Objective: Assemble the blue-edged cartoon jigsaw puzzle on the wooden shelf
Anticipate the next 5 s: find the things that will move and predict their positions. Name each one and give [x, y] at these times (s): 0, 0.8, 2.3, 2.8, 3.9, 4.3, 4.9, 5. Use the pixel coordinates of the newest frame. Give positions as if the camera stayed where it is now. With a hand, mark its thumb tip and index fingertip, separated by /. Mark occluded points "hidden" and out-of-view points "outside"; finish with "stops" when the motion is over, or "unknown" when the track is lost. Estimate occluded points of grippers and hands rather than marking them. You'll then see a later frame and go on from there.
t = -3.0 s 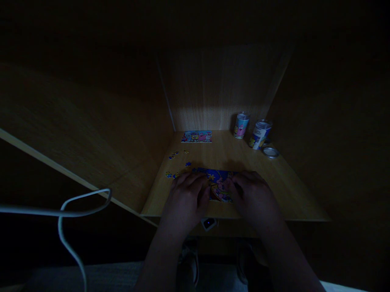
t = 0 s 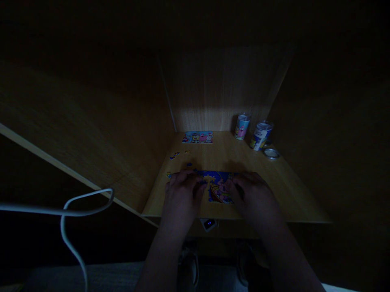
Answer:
small blue jigsaw piece: [202, 183] [202, 182] [205, 186] [212, 189] [215, 189] [214, 189] [216, 190] hidden
left hand: [202, 185]/[203, 182] [191, 182]/[197, 180] [202, 187]/[203, 185] [209, 193]/[210, 195] [217, 198]/[219, 195] [215, 196]/[218, 187] [219, 198]/[221, 187] [219, 199]/[220, 187]

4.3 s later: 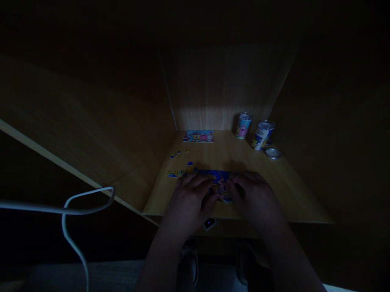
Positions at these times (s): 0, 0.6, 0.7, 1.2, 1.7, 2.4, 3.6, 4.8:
left hand: [216, 195]/[218, 186] [220, 197]/[222, 187] [220, 199]/[221, 186] [220, 203]/[220, 181] [219, 202]/[220, 180] [220, 201]/[219, 180] [219, 198]/[220, 182] [219, 197]/[219, 182]

